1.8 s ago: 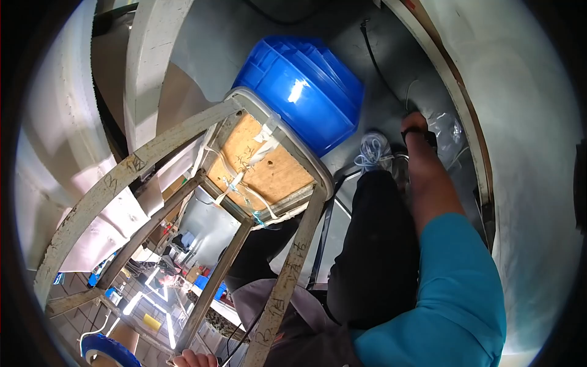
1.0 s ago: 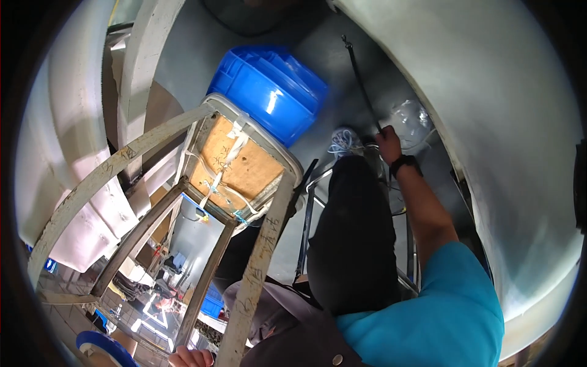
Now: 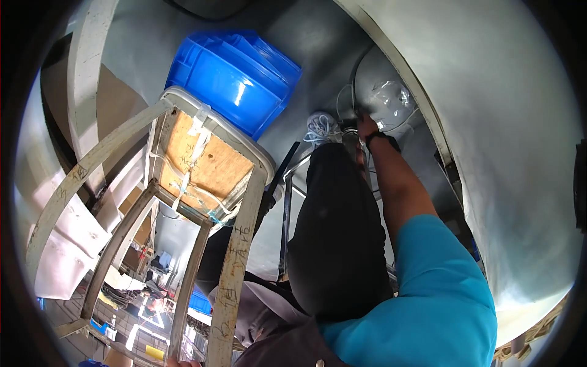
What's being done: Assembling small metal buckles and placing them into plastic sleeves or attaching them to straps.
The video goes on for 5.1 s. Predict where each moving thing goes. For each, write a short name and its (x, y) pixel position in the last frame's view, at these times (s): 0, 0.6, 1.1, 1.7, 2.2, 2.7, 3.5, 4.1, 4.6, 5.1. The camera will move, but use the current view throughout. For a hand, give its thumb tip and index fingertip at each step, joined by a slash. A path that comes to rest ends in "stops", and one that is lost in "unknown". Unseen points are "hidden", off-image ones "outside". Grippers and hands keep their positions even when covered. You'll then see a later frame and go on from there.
black strap with metal snap hook: (271, 188) (272, 197) (272, 200) (245, 265) (224, 359) (220, 360) (223, 350) (239, 362) (247, 361) (239, 358)
black strap with metal snap hook: (354, 81) (345, 80) (357, 75) (401, 183) outside hidden (573, 236) hidden hidden hidden
strip of clear blue plastic film: hidden hidden hidden hidden hidden (180, 358) (180, 350) (192, 361) (190, 361) (193, 354)
left hand: (169, 355)/(158, 336) (167, 356)/(157, 344) outside/(169, 366) (184, 357)/(169, 338) (193, 359)/(185, 356) (193, 360)/(187, 356) (192, 354)/(187, 350) (209, 365)/(205, 361) (221, 365)/(216, 361) (223, 361)/(219, 358)
right hand: (357, 118)/(360, 111) (350, 114)/(354, 114) (365, 114)/(369, 111) (389, 193)/(391, 203) outside unknown

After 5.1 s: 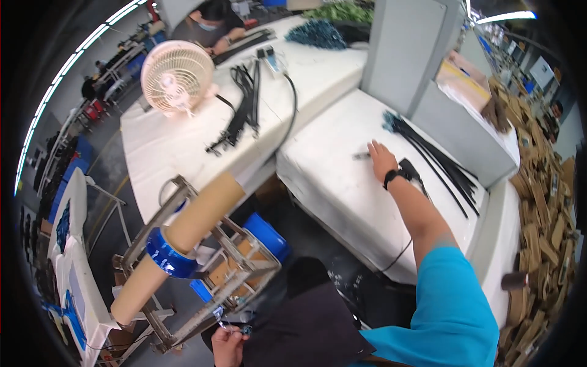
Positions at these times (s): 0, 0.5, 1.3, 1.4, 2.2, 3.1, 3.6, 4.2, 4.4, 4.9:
black strap with metal snap hook: (252, 328) (257, 323) (280, 309) (280, 313) (294, 331) (299, 329) (310, 323) (311, 303) (320, 298) (413, 188)
metal thread snips on a string: (363, 155) (357, 183) (360, 195) (361, 195) (260, 340) (274, 322) (329, 236) (312, 290) (336, 290) (386, 111)
strip of clear blue plastic film: (220, 316) (228, 316) (240, 309) (240, 312) (253, 328) hidden hidden hidden hidden hidden
left hand: (238, 333)/(235, 330) (241, 329)/(237, 326) (251, 323)/(247, 317) (254, 326)/(249, 321) (274, 343)/(266, 337) (274, 346)/(268, 341) (272, 327)/(275, 327) (290, 303)/(294, 298) (283, 306)/(286, 294) (276, 306)/(278, 296)
right hand: (376, 157)/(370, 144) (363, 190)/(365, 188) (367, 193)/(372, 192) (366, 191)/(371, 190) (277, 322)/(289, 323) (292, 301)/(304, 306) (333, 230)/(338, 242) (310, 301)/(323, 300) (334, 286)/(346, 281) (375, 112)/(376, 117)

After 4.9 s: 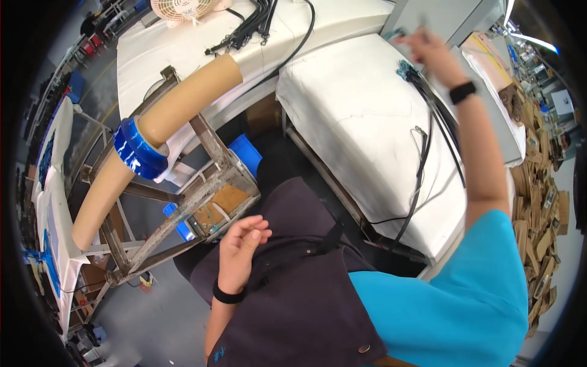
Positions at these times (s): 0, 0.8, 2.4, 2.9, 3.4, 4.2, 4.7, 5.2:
black strap with metal snap hook: (442, 115) (402, 124) (373, 133) stops
black strap with metal snap hook: (419, 183) (419, 183) hidden (231, 288) (232, 277) (232, 278) (230, 283) (240, 272)
metal thread snips on a string: (424, 32) (462, 176) (455, 186) (455, 186) (455, 186) hidden hidden hidden
left hand: (256, 231)/(259, 219) (246, 233)/(250, 226) (226, 258)/(229, 243) (226, 282)/(219, 277) (219, 283)/(212, 281) (212, 281)/(206, 281) (211, 280)/(207, 282) (218, 274)/(216, 277)
right hand: (406, 42)/(405, 49) (454, 173)/(457, 180) unknown

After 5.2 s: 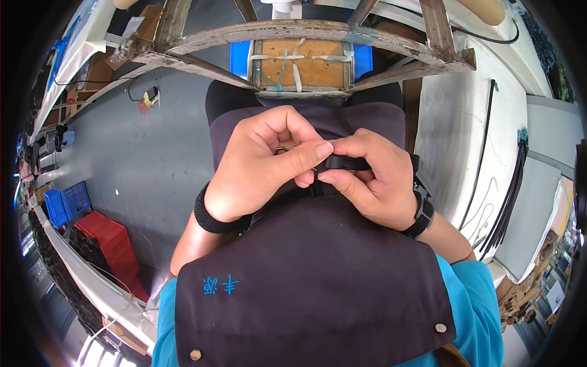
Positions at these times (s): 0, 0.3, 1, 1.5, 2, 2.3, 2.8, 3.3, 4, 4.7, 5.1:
black strap with metal snap hook: (347, 163) (362, 158) (379, 133) (371, 134) (370, 139) (368, 140) (359, 148) (365, 157) (383, 146) (386, 155) (387, 137)
strip of clear blue plastic film: hidden hidden (348, 102) (348, 102) (343, 106) (342, 106) (338, 109) (342, 109) (359, 92) (360, 108) (357, 89)
left hand: (324, 144)/(311, 146) (317, 134)/(328, 130) (340, 135)/(346, 126) (332, 154)/(318, 135) (326, 158)/(330, 147) (322, 154)/(330, 148) (323, 158)/(330, 156) (339, 145)/(325, 131) (355, 131)/(358, 127) (366, 116)/(369, 118) (366, 124)/(368, 112)
right hand: (330, 171)/(334, 146) (347, 167)/(353, 146) (361, 145)/(367, 120) (354, 141)/(361, 119) (354, 146)/(360, 125) (355, 145)/(359, 128) (356, 160)/(356, 137) (349, 169)/(359, 143) (370, 150)/(378, 140) (366, 165)/(378, 141) (382, 137)/(393, 141)

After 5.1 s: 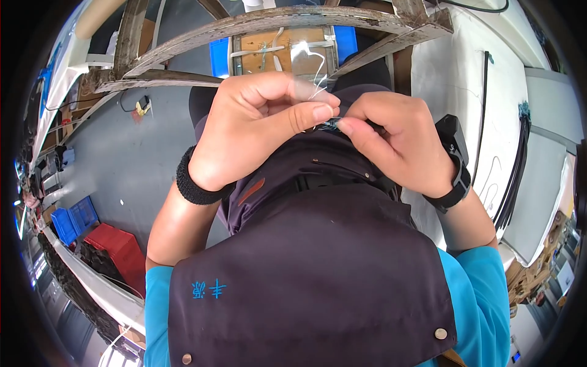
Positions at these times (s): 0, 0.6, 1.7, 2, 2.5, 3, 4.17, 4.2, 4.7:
black strap with metal snap hook: (353, 124) (357, 136) (336, 121) (310, 132) (327, 140) (344, 142) (374, 160) (371, 159) (381, 138)
metal thread snips on a string: hidden hidden hidden (509, 220) (494, 209) (485, 211) (342, 123) (348, 119) (487, 203)
strip of clear blue plastic film: (310, 75) (308, 89) (308, 89) (264, 76) (276, 65) (275, 86) hidden hidden hidden
left hand: (325, 112)/(328, 99) (308, 105)/(315, 101) (313, 141)/(313, 111) (280, 122)/(284, 119) (285, 121)/(283, 117) (287, 131)/(287, 124) (328, 146)/(325, 134) (326, 146)/(323, 133) (322, 141)/(327, 120)
right hand: (348, 124)/(363, 128) (338, 149)/(342, 118) (334, 120)/(344, 129) (326, 126)/(321, 119) (497, 203)/(497, 205) (502, 213)/(497, 213) (358, 122)/(365, 134) (362, 121)/(368, 134) (500, 185)/(494, 191)

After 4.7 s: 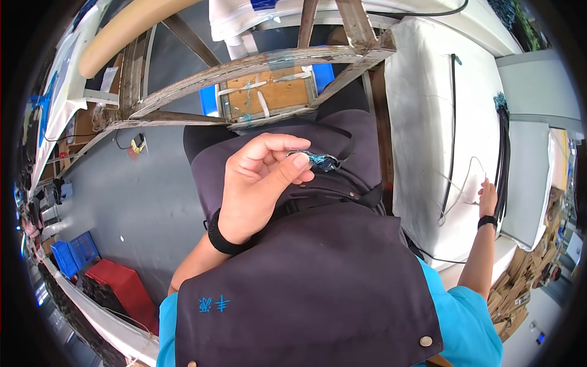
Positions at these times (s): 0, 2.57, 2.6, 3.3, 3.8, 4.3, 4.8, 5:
black strap with metal snap hook: (454, 138) (426, 175) (428, 172) (358, 121) (366, 143) (390, 123) (368, 117) (356, 138)
black strap with metal snap hook: (349, 151) (404, 148) (401, 164) (350, 111) (355, 136) (377, 119) (358, 114) (344, 133)
left hand: (299, 161)/(301, 143) (409, 122)/(422, 129) (401, 114)/(416, 122) (366, 112)/(379, 110) (375, 105)/(380, 110) (387, 116)/(383, 106) (363, 97)/(371, 104) (309, 68)/(332, 66)
right hand: (486, 179)/(482, 186) (408, 172)/(396, 168) (408, 167)/(388, 169) (361, 135)/(387, 87) (377, 187)/(387, 150) (374, 139)/(359, 123) (350, 142)/(352, 114) (355, 167)/(359, 153)

